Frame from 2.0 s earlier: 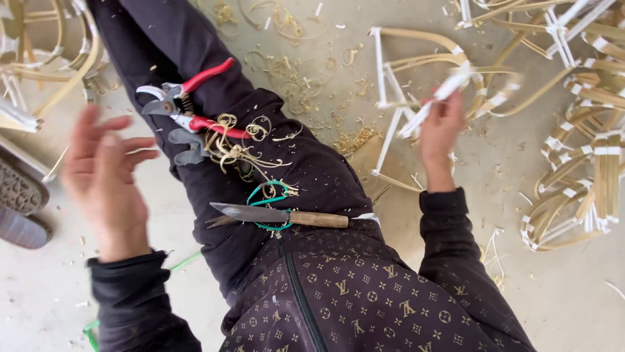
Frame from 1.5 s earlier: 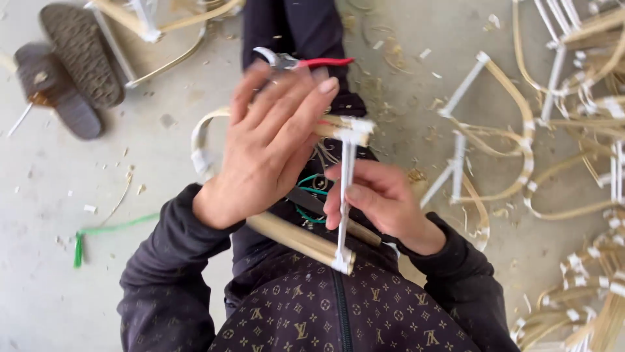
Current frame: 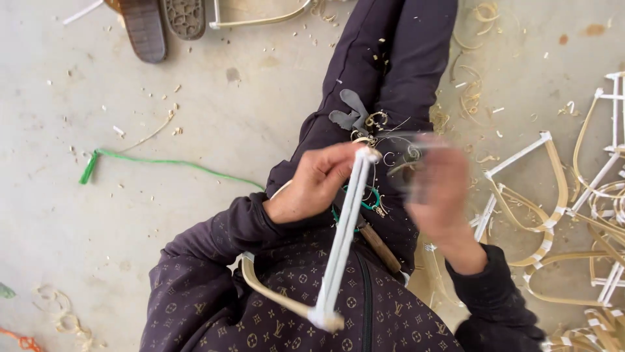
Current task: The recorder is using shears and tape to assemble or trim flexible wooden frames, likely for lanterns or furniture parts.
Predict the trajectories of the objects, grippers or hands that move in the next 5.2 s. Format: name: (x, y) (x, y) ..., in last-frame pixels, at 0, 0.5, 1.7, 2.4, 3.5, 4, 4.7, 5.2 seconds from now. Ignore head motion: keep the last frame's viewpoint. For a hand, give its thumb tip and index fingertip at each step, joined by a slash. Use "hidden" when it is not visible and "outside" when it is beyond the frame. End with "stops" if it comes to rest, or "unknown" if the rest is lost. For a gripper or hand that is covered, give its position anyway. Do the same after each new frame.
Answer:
D-shaped bamboo frame with white tape: (305, 244) (312, 241) (308, 229) (348, 197) (293, 205) (313, 142) (312, 82) (383, 125)
red-handled pruning shears: (415, 171) (381, 180) (374, 165) (396, 129) (412, 130) (384, 72) stops
wooden-handled knife: (363, 229) (363, 229) (363, 229) (363, 229) (363, 229) (363, 229) (378, 209) (408, 202)
left hand: (352, 161)/(365, 147) (350, 168)/(365, 156) (345, 162)/(363, 151) (338, 165)/(356, 125) (322, 132)/(337, 113) (268, 94)/(282, 72) (218, 110)/(253, 162) (308, 148)/(330, 139)
right hand: (432, 167)/(445, 137) (379, 200)/(388, 155) (374, 163)/(381, 144) (352, 152)/(357, 140) (397, 151)/(415, 112) (377, 138)/(388, 102) (356, 181)/(351, 176) (389, 139)/(379, 123)

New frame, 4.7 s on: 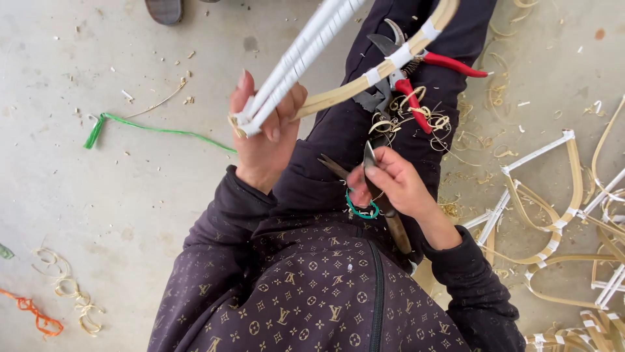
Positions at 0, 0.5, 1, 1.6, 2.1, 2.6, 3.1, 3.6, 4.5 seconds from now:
D-shaped bamboo frame with white tape: (342, 59) (404, 114) (454, 171) (456, 189) (379, 220) (459, 251) (460, 252) (426, 257) (445, 256)
wooden-handled knife: (386, 200) (419, 197) (375, 208) (367, 202) (404, 223) (358, 215) (354, 221) (382, 209) (351, 232)
left hand: (237, 78)/(267, 138) (324, 130)/(347, 124) (353, 140)/(373, 139) (348, 150)/(365, 154) (312, 175)/(328, 182) (340, 175)/(356, 178) (334, 183)/(351, 185) (324, 192)/(340, 194) (328, 193)/(346, 190)
right hand: (367, 171)/(362, 165) (407, 131)/(398, 113) (362, 183)/(358, 151) (355, 193)/(352, 166) (392, 192)/(386, 177) (362, 208)/(364, 185) (364, 215)/(365, 187) (374, 206)/(372, 193) (351, 222)/(348, 207)

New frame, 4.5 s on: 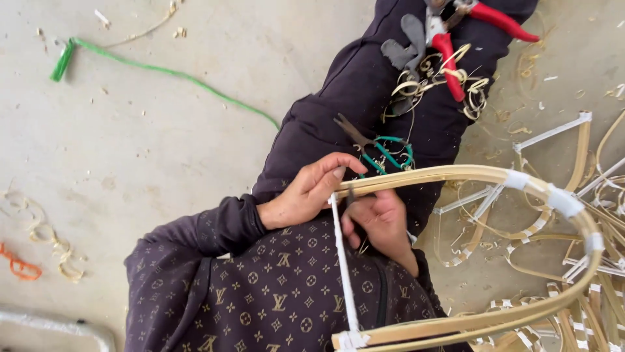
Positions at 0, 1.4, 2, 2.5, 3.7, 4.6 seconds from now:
D-shaped bamboo frame with white tape: (459, 254) (378, 259) (368, 261) (374, 268) (409, 261) (346, 252)
wooden-handled knife: (355, 213) (385, 201) (383, 207) (377, 204) (359, 219) (386, 213)
left hand: (339, 172)/(359, 169) (315, 197)/(325, 203) (310, 195)/(321, 202) (308, 202)/(322, 208) (327, 195)/(342, 198) (300, 201)/(313, 206)
right hand: (359, 204)/(356, 186) (372, 198)/(368, 189) (375, 199)/(372, 194) (370, 204)/(363, 207) (361, 207)/(363, 195) (382, 197)/(379, 193)

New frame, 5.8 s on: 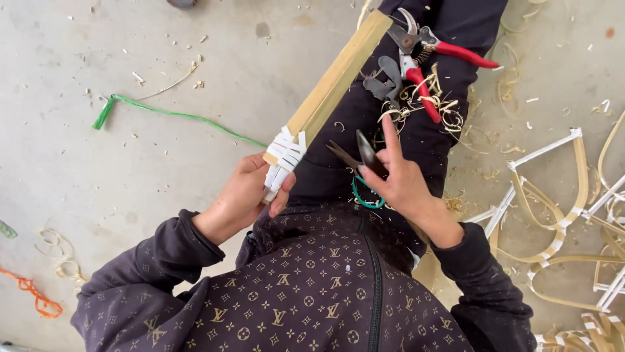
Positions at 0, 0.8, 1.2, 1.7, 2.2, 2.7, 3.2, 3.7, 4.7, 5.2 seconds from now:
D-shaped bamboo frame with white tape: (322, 108) (295, 104) (338, 92) (354, 117) outside outside outside outside hidden hidden
D-shaped bamboo frame with white tape: (550, 183) (550, 183) (550, 183) (550, 183) (550, 183) (567, 153) (319, 132) (305, 203) (315, 224) (333, 177)
red-handled pruning shears: (418, 51) (418, 51) (418, 51) (418, 51) (418, 51) (418, 51) (418, 51) (473, 97) (405, 157) (416, 143)
left hand: (279, 168)/(294, 165) (292, 173)/(315, 167) (292, 148)/(349, 175) (362, 217)/(371, 212) outside (488, 51)/(525, 3) (372, 64)/(389, 44) (348, 123)/(371, 112) (369, 144)/(390, 129) (335, 98)/(350, 88)
right hand: (366, 166)/(394, 114) (373, 121)/(408, 61) (376, 105)/(368, 94) (400, 136)/(409, 116) (502, 212)/(520, 205) (541, 229)/(532, 220) (389, 129)/(424, 71) (439, 120)/(463, 89) (399, 177)/(417, 127) (397, 158)/(417, 128)

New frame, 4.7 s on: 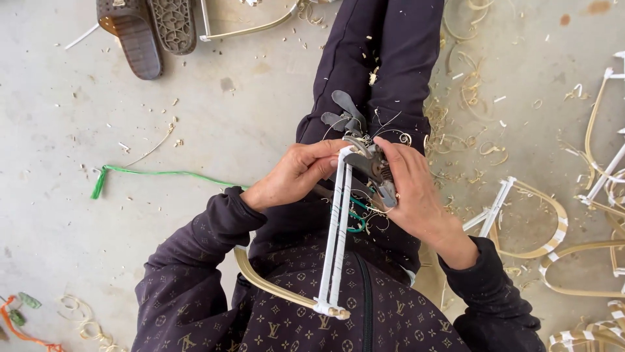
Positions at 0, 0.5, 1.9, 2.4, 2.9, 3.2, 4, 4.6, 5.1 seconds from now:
D-shaped bamboo frame with white tape: (303, 244) (314, 197) (306, 266) (308, 260) (290, 251) (296, 257) (283, 226) (283, 231) (314, 193)
red-handled pruning shears: (374, 168) (385, 152) (403, 175) (399, 176) (384, 196) (382, 194) (380, 195) (387, 174) (388, 80)
left hand: (339, 161)/(356, 144) (300, 125)/(312, 114) (352, 182)/(370, 172) (351, 179)/(365, 173) (345, 187)/(363, 178) (347, 193)/(367, 183) (347, 190)/(368, 183) (346, 184)/(365, 178) (299, 136)/(319, 106)
right hand: (378, 186)/(381, 138) (374, 168)/(386, 137) (421, 180)/(430, 142) (418, 188)/(431, 144) (390, 210)/(378, 164) (379, 198)/(378, 165) (378, 203)/(377, 161) (381, 171)/(388, 160) (368, 119)/(390, 65)

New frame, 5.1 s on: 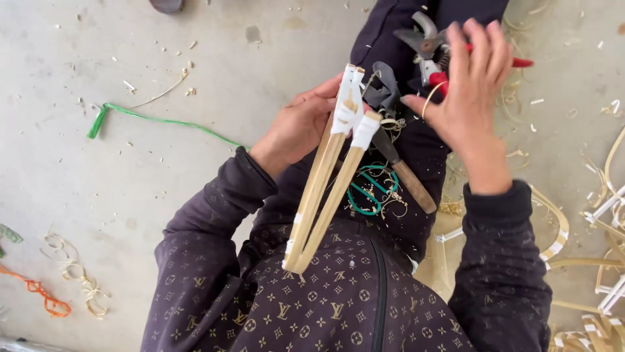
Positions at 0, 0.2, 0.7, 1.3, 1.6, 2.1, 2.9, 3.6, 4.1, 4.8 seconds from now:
D-shaped bamboo frame with white tape: (332, 166) (336, 138) (347, 54) (437, 160) (397, 110) (447, 163) (396, 167) (392, 170) (383, 168) (389, 160)
wooden-handled knife: (395, 161) (377, 133) (393, 168) (446, 195) (428, 223) (432, 208) (487, 208) (491, 209) (484, 213) (429, 225)
left hand: (329, 101)/(356, 71) (308, 78)/(328, 43) (179, 50)/(246, 109) (337, 122)/(357, 104) (350, 124)/(369, 106) (345, 129)/(367, 111) (334, 133)/(352, 118) stops
right hand: (406, 94)/(449, 36) (375, 138)/(384, 111) (374, 169)/(375, 153) (415, 122)/(403, 100) (374, 152)/(370, 116) (379, 156)/(371, 133) (404, 142)/(396, 115) (406, 141)/(393, 115) (403, 143)/(388, 118) (361, 163)/(353, 141)

